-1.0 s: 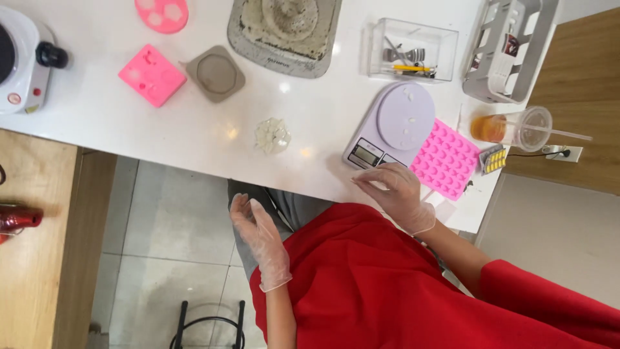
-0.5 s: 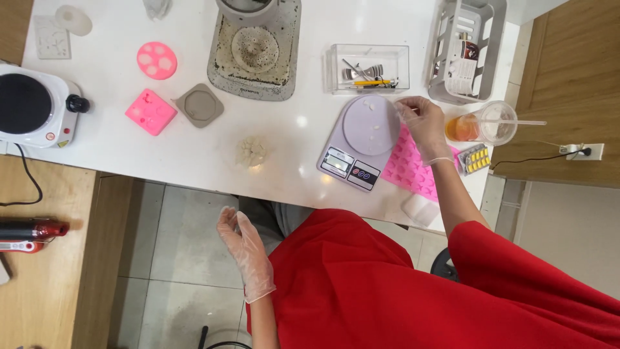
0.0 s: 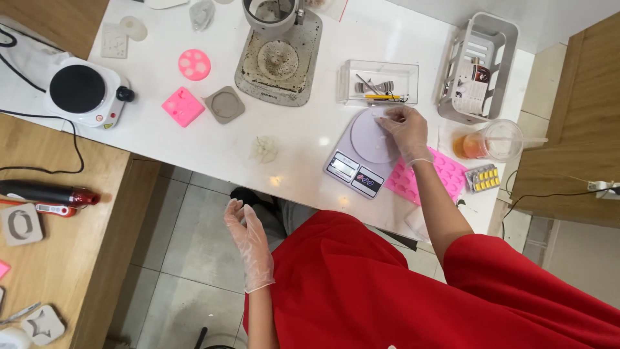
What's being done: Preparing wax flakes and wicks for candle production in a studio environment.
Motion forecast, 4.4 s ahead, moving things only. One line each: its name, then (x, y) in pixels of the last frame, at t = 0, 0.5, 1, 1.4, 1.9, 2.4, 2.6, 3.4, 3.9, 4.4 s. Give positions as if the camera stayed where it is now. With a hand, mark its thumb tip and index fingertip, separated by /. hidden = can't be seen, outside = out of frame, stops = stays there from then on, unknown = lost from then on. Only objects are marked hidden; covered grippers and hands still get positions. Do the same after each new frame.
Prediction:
short white candle wick: hidden hidden hidden hidden hidden (272, 142) (261, 140) stops
left hand: (248, 207)/(236, 199) (248, 208)/(238, 200) (248, 214)/(237, 205) (239, 218)/(230, 209) (233, 212)/(228, 205) (238, 210)/(234, 205) stops
right hand: (379, 121)/(388, 116) (397, 141)/(399, 140) (386, 152)/(400, 145) (393, 147)/(402, 145) (398, 152)/(402, 148) (277, 143)/(277, 133) (266, 144)/(265, 133) (262, 145)/(255, 132) stops

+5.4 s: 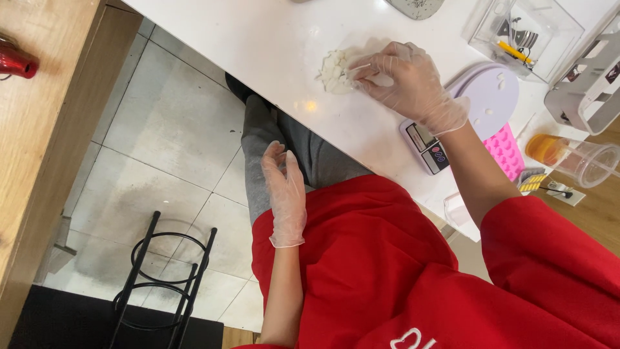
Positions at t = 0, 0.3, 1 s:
right hand: (361, 83)/(357, 69) (371, 92)/(369, 83) (339, 115)/(355, 72)

